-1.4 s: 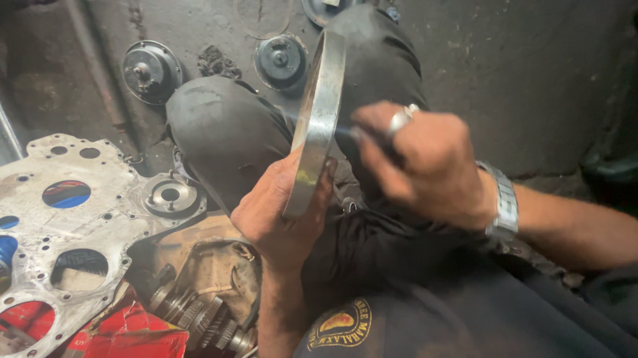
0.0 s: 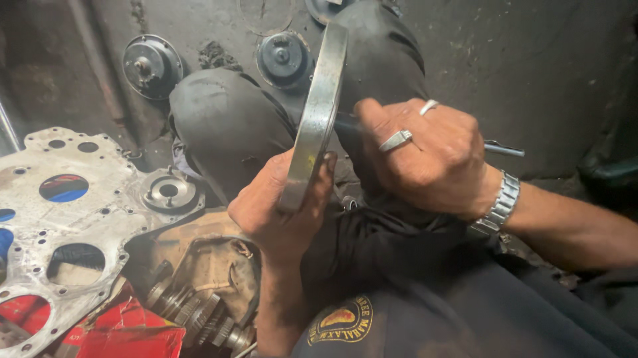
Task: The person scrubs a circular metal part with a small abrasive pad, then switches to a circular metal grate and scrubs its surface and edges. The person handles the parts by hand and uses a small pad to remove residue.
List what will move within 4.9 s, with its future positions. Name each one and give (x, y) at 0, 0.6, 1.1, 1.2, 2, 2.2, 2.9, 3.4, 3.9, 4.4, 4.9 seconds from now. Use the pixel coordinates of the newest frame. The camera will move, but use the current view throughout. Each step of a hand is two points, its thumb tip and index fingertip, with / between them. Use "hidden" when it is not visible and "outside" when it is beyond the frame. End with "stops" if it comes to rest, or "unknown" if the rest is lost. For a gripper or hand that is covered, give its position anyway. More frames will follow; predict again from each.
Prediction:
round slotted metal grate: (316, 117) (317, 119) (314, 114) (314, 114) (310, 115) (300, 108) (297, 109) (298, 113) stops
thin metal scraper tool: (347, 123) (351, 123) (344, 118) (344, 121) (347, 120) (345, 115) (342, 110) (336, 126) (344, 100) (334, 126) (332, 133)
left hand: (326, 155)/(309, 142) (326, 157)/(306, 142) (322, 159)/(306, 142) (323, 157)/(307, 143) (321, 158)/(305, 147) (318, 157)/(299, 147) (316, 152)/(287, 161) (320, 152)/(293, 155) (315, 150)/(286, 147) stops
right hand: (375, 119)/(364, 104) (371, 120)/(368, 104) (382, 109)/(359, 95) (382, 109)/(356, 96) (365, 128)/(363, 116) (362, 123)/(363, 108) (354, 121)/(358, 110) (348, 139)/(355, 129) (356, 110)/(359, 96) (346, 138)/(352, 129) (341, 138)/(347, 135)

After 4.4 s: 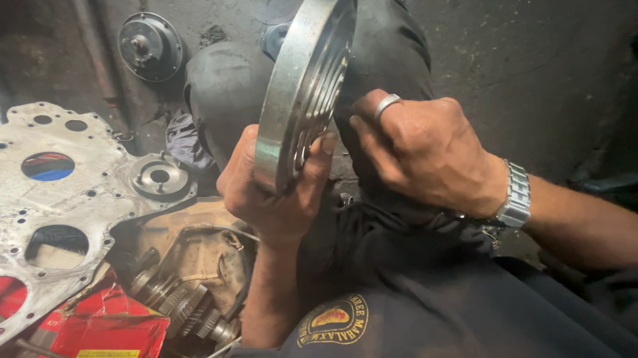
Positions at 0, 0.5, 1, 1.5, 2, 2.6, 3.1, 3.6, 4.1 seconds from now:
round slotted metal grate: (307, 89) (309, 92) (299, 89) (298, 89) (294, 86) (293, 87) (290, 87) (291, 88) (296, 85)
thin metal scraper tool: (346, 113) (343, 120) (358, 97) (348, 107) (361, 105) (360, 97) (357, 100) (350, 112) (347, 120)
left hand: (328, 131)/(297, 127) (326, 132)/(297, 127) (320, 132)/(296, 125) (317, 133)/(296, 122) (315, 129)/(291, 121) (316, 128)/(294, 120) (313, 123)/(292, 118) (315, 126)/(293, 120) (319, 126)/(292, 119)
right hand: (357, 126)/(364, 118) (353, 126)/(358, 123) (371, 103)/(370, 94) (363, 117)/(366, 113) (375, 114)/(377, 106) (372, 104)/(378, 102) (368, 108)/(374, 107) (360, 120)/(365, 112) (356, 128)/(366, 125)

